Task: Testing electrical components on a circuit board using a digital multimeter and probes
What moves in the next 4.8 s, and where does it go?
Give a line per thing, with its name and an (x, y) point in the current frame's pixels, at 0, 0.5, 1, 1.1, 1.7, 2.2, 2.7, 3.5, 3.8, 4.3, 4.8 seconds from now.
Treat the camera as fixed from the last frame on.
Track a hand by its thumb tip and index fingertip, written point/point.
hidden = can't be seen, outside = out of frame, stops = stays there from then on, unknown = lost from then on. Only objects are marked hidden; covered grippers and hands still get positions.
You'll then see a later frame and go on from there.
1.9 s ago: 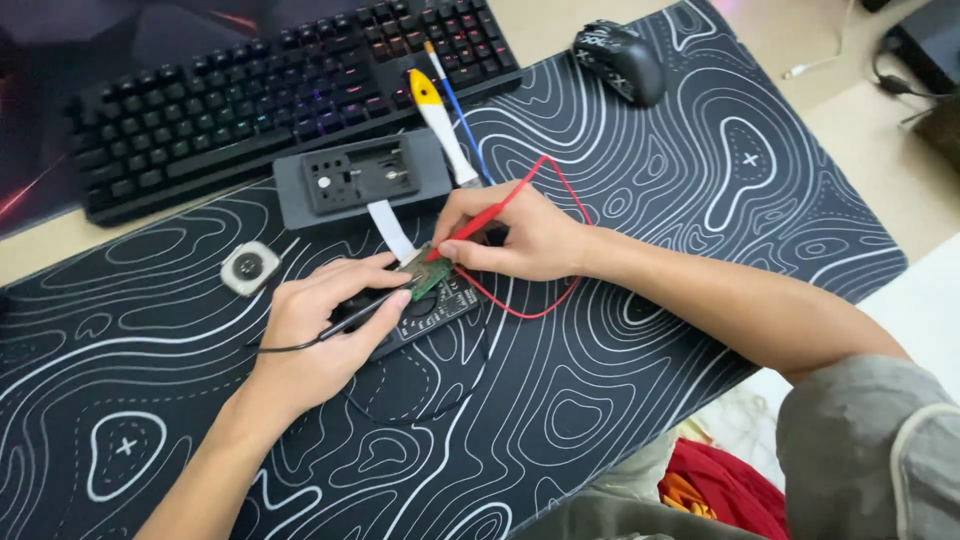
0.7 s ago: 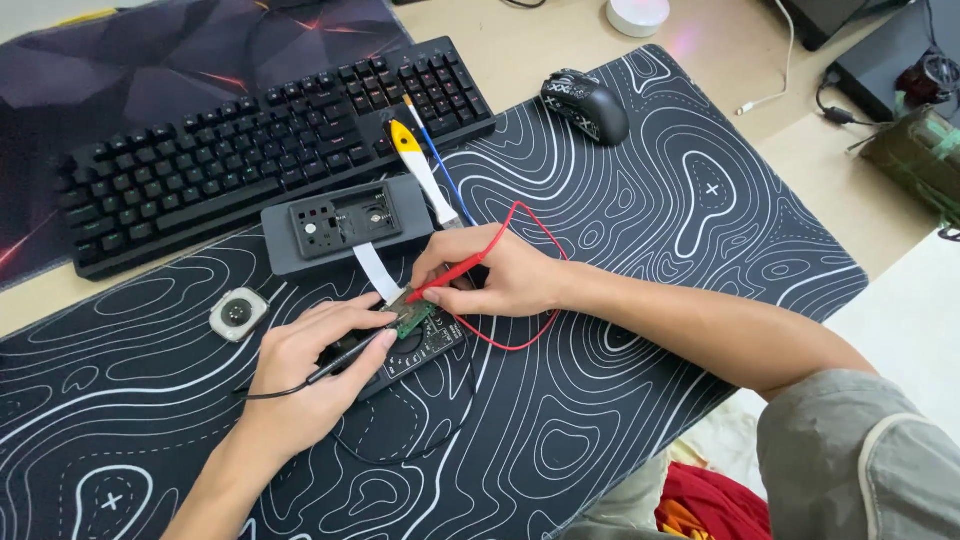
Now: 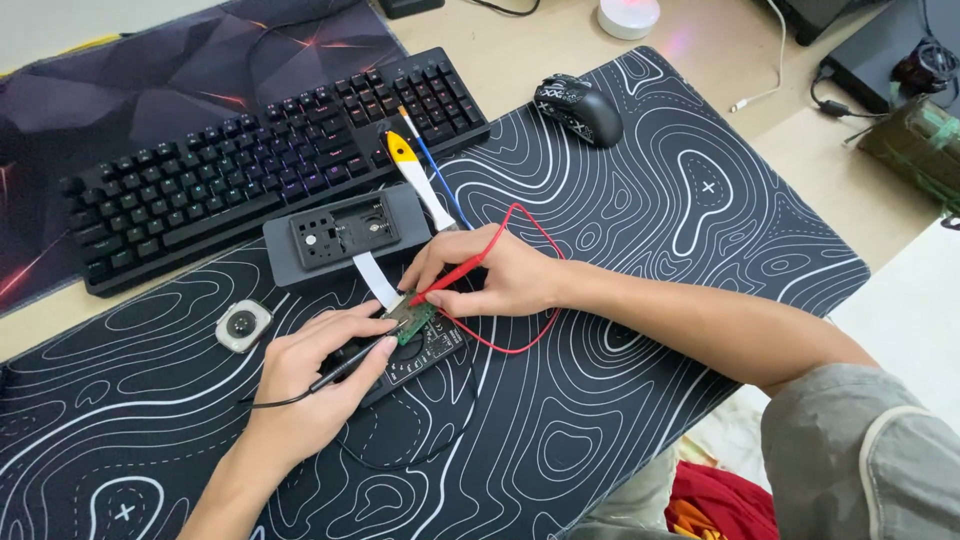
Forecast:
red multimeter probe: (450, 278) (456, 272) (450, 274) (450, 274) (450, 271) (440, 285) stops
right hand: (428, 303)/(420, 295) (435, 296)/(426, 291) (430, 298)/(420, 292) (429, 298)/(422, 290) (423, 292)/(414, 290) (416, 304)/(404, 301) stops

